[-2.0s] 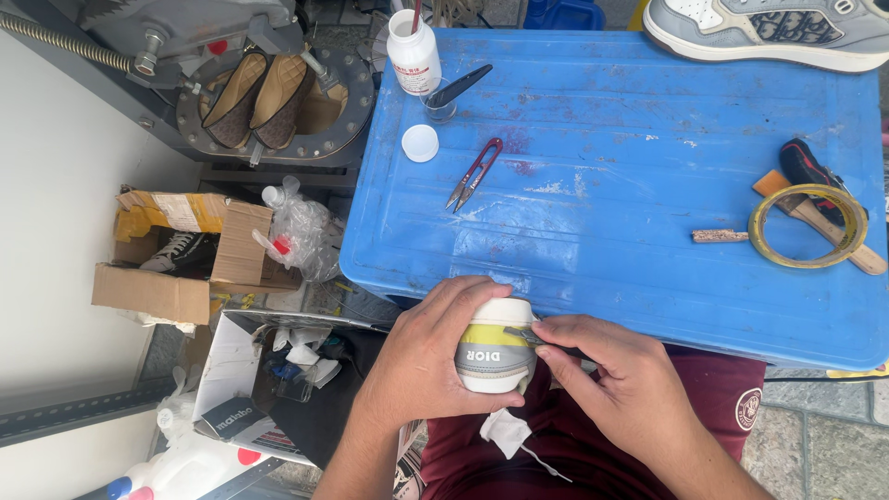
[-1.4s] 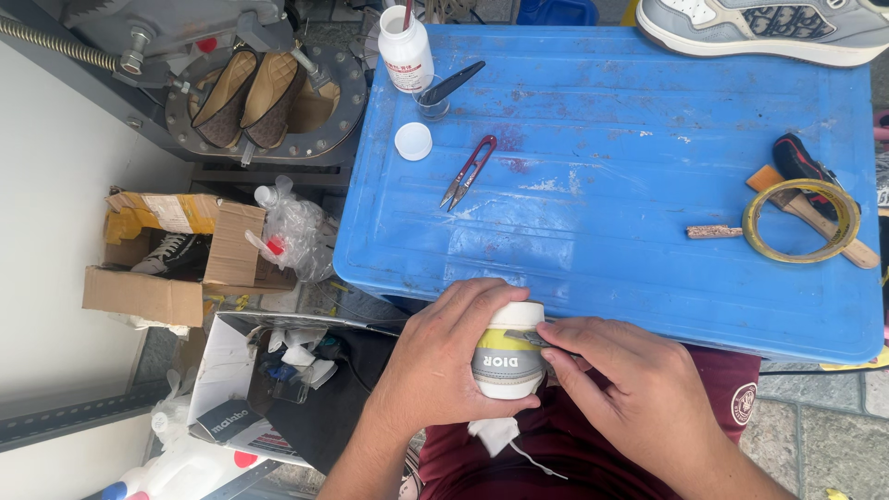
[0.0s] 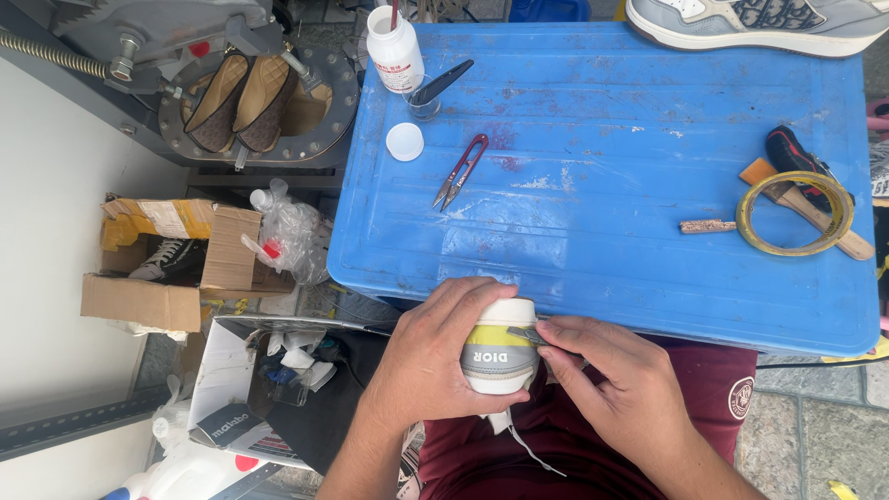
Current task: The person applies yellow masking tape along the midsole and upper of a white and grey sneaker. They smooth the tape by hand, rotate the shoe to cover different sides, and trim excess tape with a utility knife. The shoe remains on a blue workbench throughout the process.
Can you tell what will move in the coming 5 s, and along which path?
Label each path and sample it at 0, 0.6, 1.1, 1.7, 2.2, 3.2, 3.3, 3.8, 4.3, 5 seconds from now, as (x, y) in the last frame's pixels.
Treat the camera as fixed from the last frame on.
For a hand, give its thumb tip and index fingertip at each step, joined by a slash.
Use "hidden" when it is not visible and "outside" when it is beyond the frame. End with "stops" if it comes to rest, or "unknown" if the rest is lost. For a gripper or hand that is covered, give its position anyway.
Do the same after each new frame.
white and grey sneaker with yellow tape: (499, 349) (493, 346) (471, 337) (466, 338) (466, 337) (461, 338) stops
utility knife: (547, 342) (550, 342) (539, 338) (516, 332) (517, 330) (522, 335) (523, 335) (524, 335) (519, 339) (522, 342)
left hand: (528, 397)/(511, 285) (520, 396)/(508, 283) (495, 387)/(482, 266) (498, 396)/(477, 270) (491, 383)/(476, 273) (483, 381)/(465, 274) (482, 383)/(463, 275) (469, 379)/(451, 271) (473, 385)/(457, 273) (474, 387)/(464, 275)
right hand: (545, 358)/(541, 324) (544, 354)/(538, 324) (531, 351)/(527, 322) (513, 342)/(512, 314) (513, 342)/(509, 312) (515, 344)/(509, 321) stops

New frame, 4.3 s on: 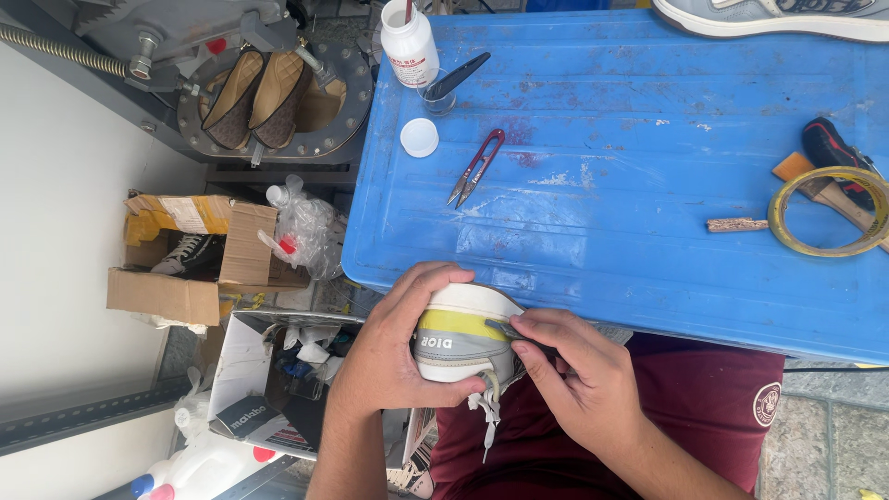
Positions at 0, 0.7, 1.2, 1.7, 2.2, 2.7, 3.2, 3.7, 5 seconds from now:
white and grey sneaker with yellow tape: (464, 337) (466, 339) (468, 338) (475, 321) (522, 314) (579, 295) (554, 281) (560, 270) (566, 273)
utility knife: (529, 342) (532, 344) (531, 342) (584, 310) (610, 309) (697, 295) (701, 281) (572, 299) (590, 298)
left hand: (482, 387)/(467, 274) (483, 389)/(474, 276) (487, 388)/(478, 272) (434, 322)/(459, 220) (470, 286)/(490, 200) (489, 302)/(464, 202) (506, 322)/(452, 249) (535, 332)/(475, 263) (525, 341)/(477, 271)
right hand: (519, 348)/(516, 322) (522, 349)/(520, 324) (521, 344)/(522, 321) (546, 322)/(548, 284) (552, 315)/(558, 273) (639, 330)/(657, 265) (658, 302)/(702, 252) (572, 319)/(576, 294) (588, 314)/(591, 287)

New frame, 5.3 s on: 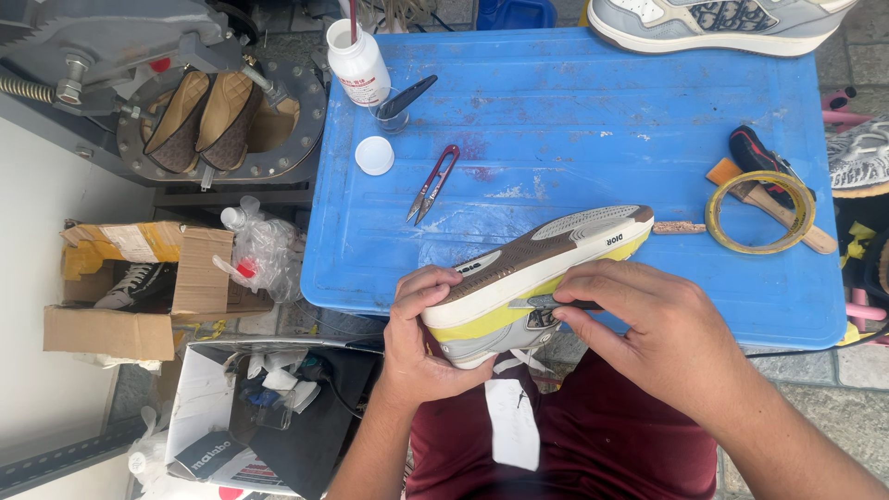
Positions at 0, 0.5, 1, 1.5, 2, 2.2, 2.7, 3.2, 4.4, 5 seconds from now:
white and grey sneaker with yellow tape: (532, 281) (533, 280) (533, 279) (533, 281) (530, 279) (528, 278) (527, 265) (526, 257) (524, 254) (538, 253)
utility knife: (561, 303) (575, 296) (586, 289) (595, 285) (607, 277) (598, 273) (573, 256) (567, 249) (559, 253) (586, 246)
left hand: (496, 348)/(444, 288) (497, 347)/(442, 289) (493, 346)/(440, 290) (497, 350)/(442, 291) (492, 349)/(436, 289) (477, 342)/(443, 277) (526, 327)/(485, 219) (538, 279)/(513, 219) stops
right hand: (563, 319)/(562, 291) (578, 314)/(580, 286) (591, 305)/(592, 278) (600, 302)/(604, 277) (609, 290)/(615, 267) (602, 289)/(607, 266) (580, 268)/(586, 249) (577, 260)/(583, 242) (568, 268)/(571, 247) (594, 260)/(603, 242)

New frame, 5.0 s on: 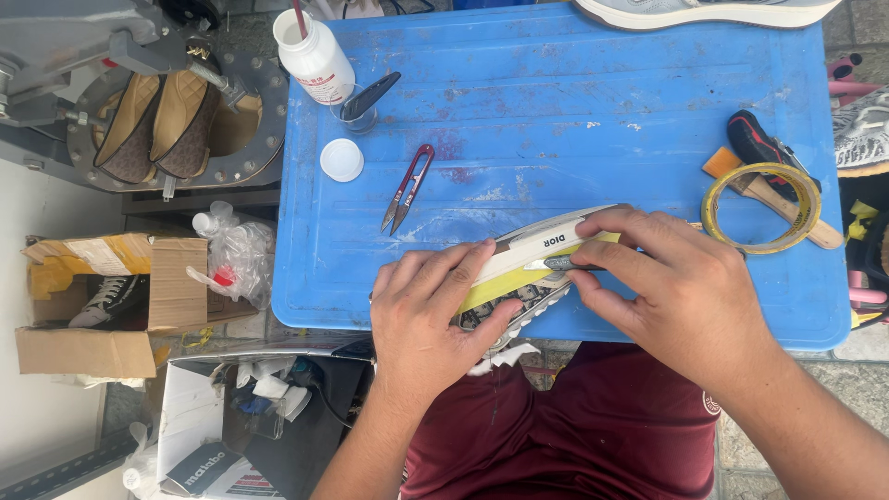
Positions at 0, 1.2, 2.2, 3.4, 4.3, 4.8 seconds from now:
utility knife: (568, 262) (615, 233) (578, 255) (593, 250) (676, 254) (623, 237)
left hand: (519, 304)/(488, 242) (498, 274)/(475, 237) (550, 295)/(532, 211) (555, 297)/(536, 213) (529, 255)/(536, 210) (468, 275)/(468, 221)
right hand: (578, 277)/(586, 257) (571, 237)/(574, 193) (587, 275)/(589, 250) (600, 266)/(602, 244) (643, 261)/(651, 228) (569, 258)/(596, 211)

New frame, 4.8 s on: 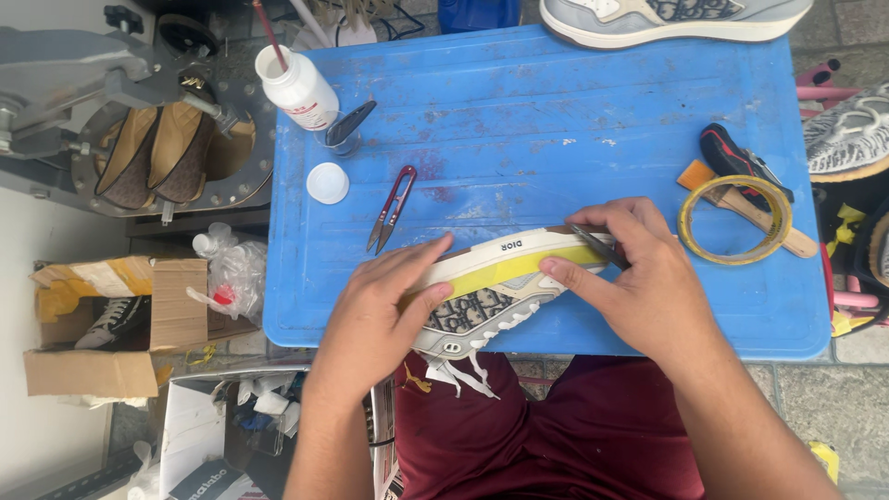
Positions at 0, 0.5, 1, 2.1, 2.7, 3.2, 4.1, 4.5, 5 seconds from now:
white and grey sneaker with yellow tape: (492, 282) (473, 288) (502, 294) (514, 263) stops
utility knife: (599, 246) (605, 247) (652, 243) (643, 241) (513, 316) (505, 315) stops
left hand: (448, 288)/(448, 235) (420, 360)/(367, 260) (463, 366)/(375, 298) (518, 334)/(428, 319) (518, 337)/(439, 316) (517, 340)/(435, 318) stops
right hand: (547, 268)/(572, 222) (563, 258)/(579, 221) (623, 253)/(611, 227) (590, 256)/(607, 207) (531, 337)/(532, 306) (526, 332)/(523, 303) (519, 335)/(516, 309) stops

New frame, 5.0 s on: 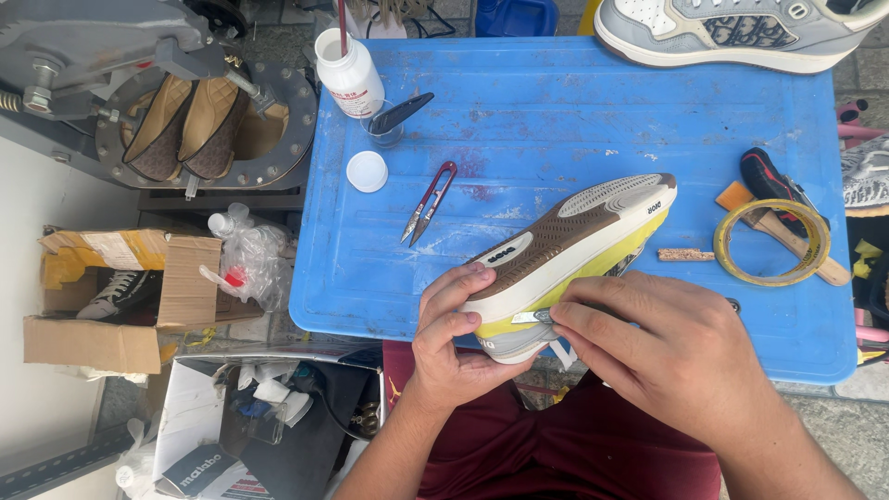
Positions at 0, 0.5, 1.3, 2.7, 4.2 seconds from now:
white and grey sneaker with yellow tape: (560, 262) (536, 249) (542, 247) (531, 235) (531, 235)
utility knife: (546, 315) (632, 319) (775, 291) (686, 349) (669, 343)
roll of yellow masking tape: (771, 242) (771, 242) (785, 239) (624, 299) (629, 301)
left hand: (545, 341)/(475, 316) (485, 310)/(427, 246) (486, 311)/(437, 242) (629, 359)/(602, 305) (626, 351)/(607, 299)
right hand: (566, 337)/(567, 311) (633, 333)/(641, 305) (741, 274)/(758, 263) (672, 361)/(672, 332) (659, 354)/(650, 313)

